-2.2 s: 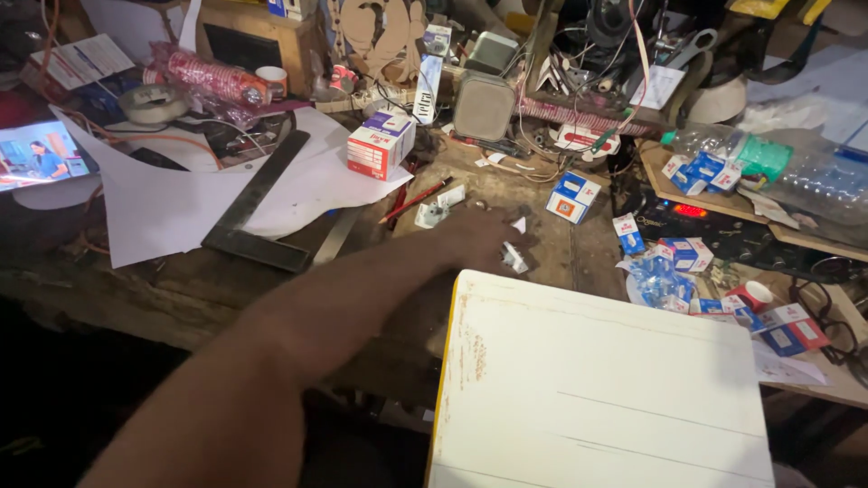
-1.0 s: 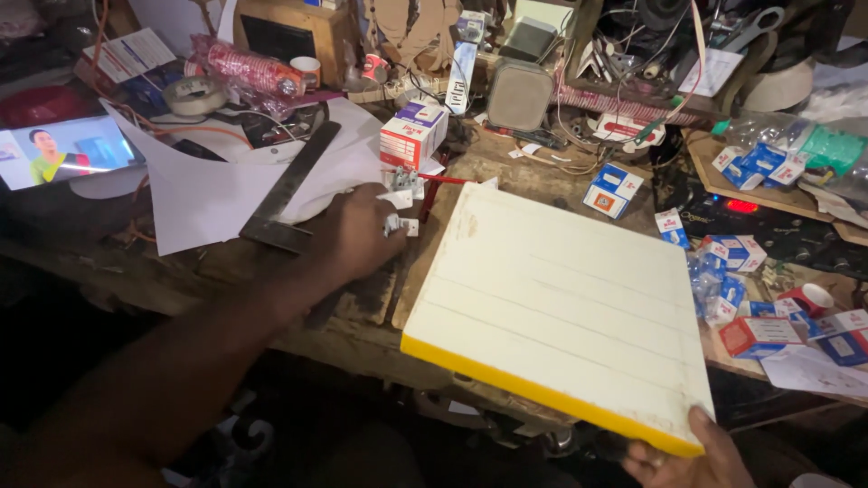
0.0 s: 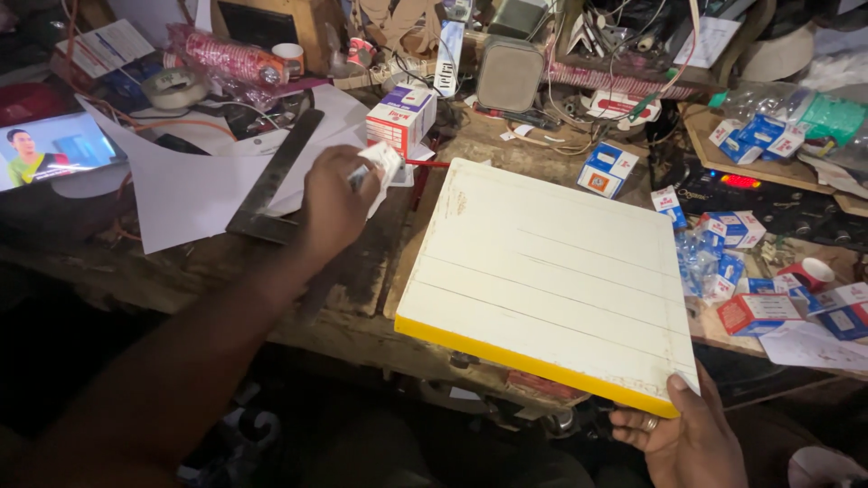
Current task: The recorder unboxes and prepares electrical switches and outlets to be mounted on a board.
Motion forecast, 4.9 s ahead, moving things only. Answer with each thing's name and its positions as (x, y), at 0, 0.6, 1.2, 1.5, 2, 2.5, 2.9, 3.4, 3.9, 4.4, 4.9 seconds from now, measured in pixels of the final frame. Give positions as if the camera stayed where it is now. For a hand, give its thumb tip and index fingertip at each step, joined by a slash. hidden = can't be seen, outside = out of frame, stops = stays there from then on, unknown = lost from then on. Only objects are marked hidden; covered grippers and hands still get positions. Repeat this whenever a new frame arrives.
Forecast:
white board with yellow edge: (553, 278) (542, 260) (535, 261) stops
grey and white square socket: (369, 174) (530, 247) (504, 259) (497, 270) (507, 289) (515, 288) stops
grey and white square socket: hidden (340, 215) (340, 215) (340, 215) (340, 215) (340, 215) (340, 215) (337, 215) (340, 217) (337, 218) (352, 202)
white rectangular switch: (385, 165) (559, 265) (551, 271) (551, 271) (558, 286) (546, 292) stops
white rectangular switch: (380, 155) (560, 243) (542, 236) (542, 236) (542, 236) (542, 236) (538, 239) (589, 268) (589, 287) (579, 298) (583, 301)
white rectangular switch: (367, 195) (339, 204) stops
left hand: (376, 174)/(368, 168) (537, 261)/(540, 249) (494, 264)/(499, 247) (499, 274)/(492, 257) (508, 276)/(523, 271) (474, 251)/(490, 241) (339, 207)/(338, 201) (339, 224)/(334, 200) (331, 222)/(328, 204) (325, 213)/(328, 207) (334, 195)/(339, 179)
right hand: (677, 376)/(665, 349) (659, 363)/(668, 325) (576, 300)/(565, 262) (559, 288)/(555, 259) (564, 302)/(563, 272) (577, 267)/(574, 245) (556, 255)/(541, 222) (607, 286)/(599, 259) (612, 303)/(603, 262) (580, 316)/(584, 284) (631, 320)/(639, 281)

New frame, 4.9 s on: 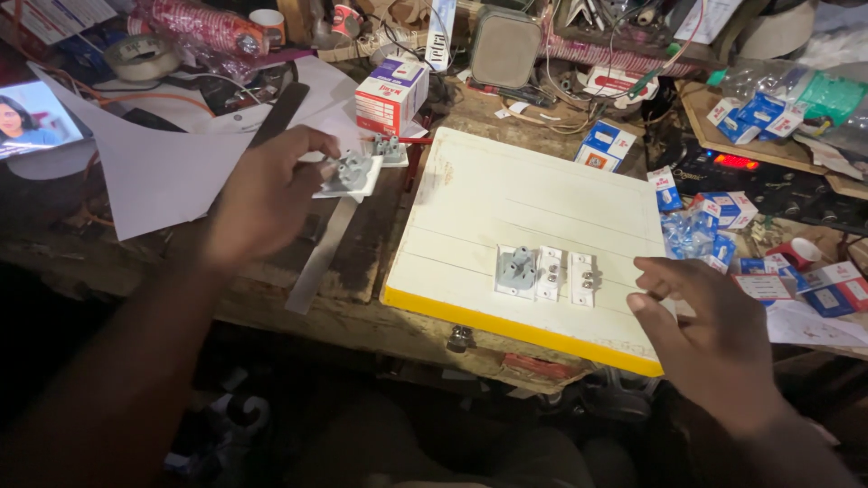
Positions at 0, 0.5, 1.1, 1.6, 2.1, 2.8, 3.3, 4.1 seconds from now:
grey and white square socket: (517, 270) (517, 270) (519, 274) (536, 270) (547, 270) (550, 271) (551, 272) (550, 264)
grey and white square socket: (349, 176) (530, 409) (644, 343) (629, 293) stops
white rectangular switch: (549, 274) (549, 274) (553, 275) (566, 277) (577, 280) stops
white rectangular switch: (582, 278) (582, 278) (582, 278) (582, 278) (601, 285) stops
left hand: (327, 170)/(331, 153) (523, 393)/(539, 374) (528, 305)/(536, 252) (542, 299)/(542, 242) (553, 298)/(553, 238) (568, 309)/(558, 235) (567, 309)/(557, 235) (320, 197)/(317, 182)
right hand: (634, 299)/(643, 260) (549, 424)/(554, 351) (639, 365)/(637, 319) (630, 313)/(638, 279) (631, 312)/(648, 282) (632, 313)/(644, 276) (631, 313)/(644, 273) (735, 291)/(702, 272)

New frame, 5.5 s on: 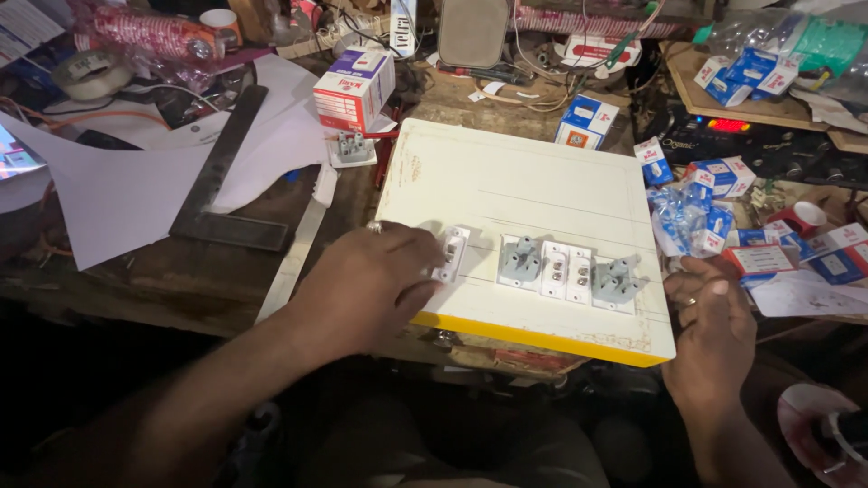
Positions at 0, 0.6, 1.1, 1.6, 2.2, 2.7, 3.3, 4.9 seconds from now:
grey and white square socket: (353, 150) (353, 150) (353, 150) (353, 150) (353, 150) (353, 150) (353, 150) (404, 243)
white rectangular switch: (450, 253) (483, 256) stops
white rectangular switch: (325, 184) (325, 184) (327, 181) (391, 208) (444, 280) (435, 284) (456, 248) (461, 272)
left hand: (430, 292)/(437, 263) (481, 275)/(482, 241) (342, 186)/(317, 168) (382, 226)/(381, 191) (410, 278)/(436, 240) (424, 297)/(439, 268) (459, 263)/(465, 227) (412, 245)/(407, 195)
right hand: (717, 278)/(684, 264) (710, 279)/(681, 266) (712, 279)/(684, 266) (711, 281)/(684, 266) (708, 282)/(679, 267) (710, 283)/(683, 268) (703, 282)/(681, 267) (675, 287)/(671, 272)

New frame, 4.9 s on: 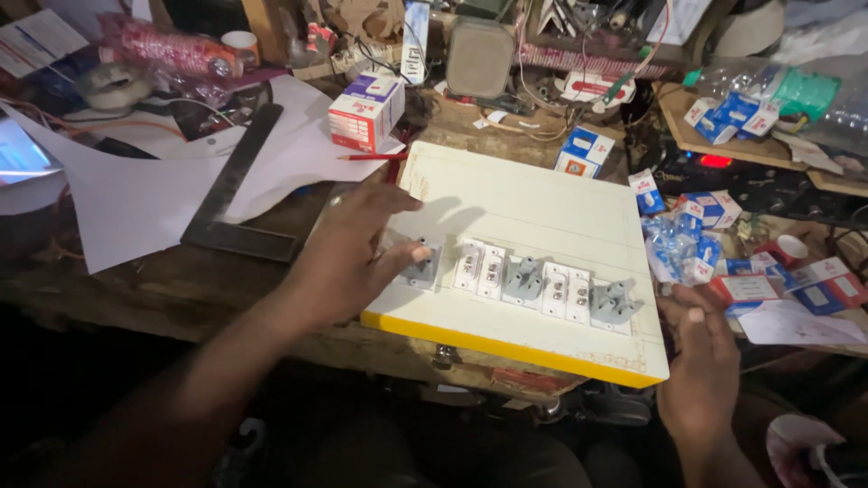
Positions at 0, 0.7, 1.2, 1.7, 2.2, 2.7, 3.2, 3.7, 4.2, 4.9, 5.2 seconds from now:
white board with yellow edge: (518, 258) (525, 308) (528, 291) (528, 284) (521, 274) (527, 269) (514, 272) stops
grey and white square socket: (613, 305) (613, 305) (613, 305) (613, 305) (613, 305) (613, 305) (613, 305) (613, 305) (626, 317) (633, 325) (633, 325)
grey and white square socket: (420, 263) (423, 291) (423, 291) (423, 291) (423, 291) (423, 291) (423, 291) (400, 288) (410, 289) (419, 297) (423, 297)
white rectangular switch: hidden (451, 145) (451, 145) (467, 155) (451, 108) (477, 295) (484, 371) (449, 286) (456, 299) stops
left hand: (423, 265)/(420, 218) (389, 340)/(376, 289) (396, 276)/(396, 240) (460, 162)/(475, 132) (454, 103)/(457, 83) (469, 288)/(495, 249) (464, 335)/(481, 291) (413, 313)/(409, 262) (413, 320)/(402, 258) (424, 332)/(414, 263) (386, 240)/(383, 201)

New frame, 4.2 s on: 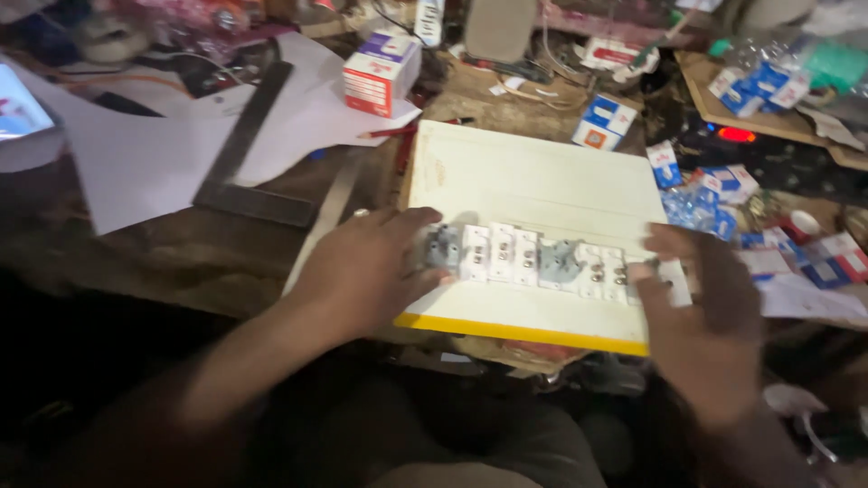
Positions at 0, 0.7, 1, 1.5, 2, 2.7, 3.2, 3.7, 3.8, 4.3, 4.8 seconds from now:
white board with yellow edge: (537, 230) (537, 230) (537, 230) (537, 230) (537, 230) (537, 230) (551, 246) stops
grey and white square socket: (442, 249) (451, 258) (461, 258) stops
red pencil: (407, 130) (407, 130) (407, 130) (473, 156) (561, 191) (795, 337) (755, 320) stops
left hand: (446, 280)/(433, 218) (456, 293)/(445, 224) (417, 199)/(412, 158) (371, 138)/(367, 141) (439, 242)/(463, 219) (447, 311)/(422, 255) (449, 323)/(424, 261) stops
right hand: (631, 274)/(647, 240) (691, 328)/(698, 286) (702, 328)/(706, 302) (736, 338)/(752, 304) (697, 324)/(708, 290) (770, 319)/(740, 313) (738, 315)/(709, 297) (734, 314)/(726, 294) (735, 314)/(726, 297) (733, 312)/(722, 292) (728, 313)/(718, 296)

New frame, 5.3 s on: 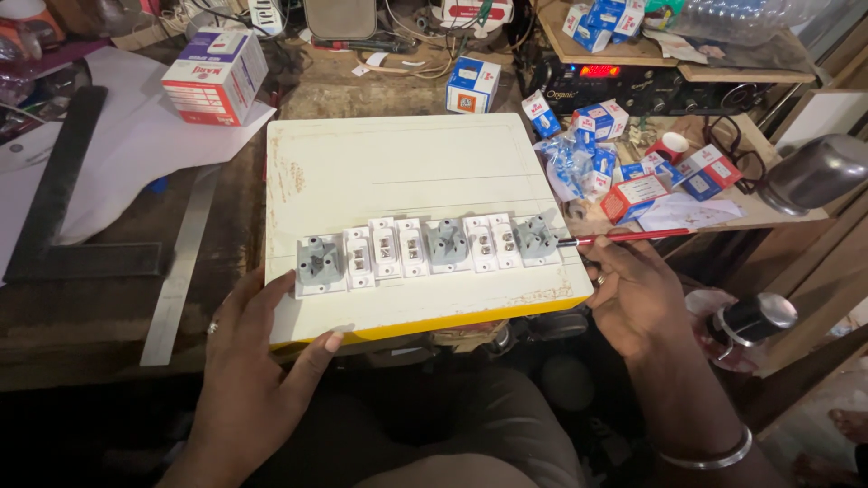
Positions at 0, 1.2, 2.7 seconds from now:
red pencil: (628, 237) (116, 263) (178, 310)
left hand: (335, 337)/(283, 276) (295, 402)/(285, 339) (293, 406)/(292, 352)
right hand: (601, 242)/(592, 230) (184, 277)/(148, 268) (229, 295)/(207, 298)

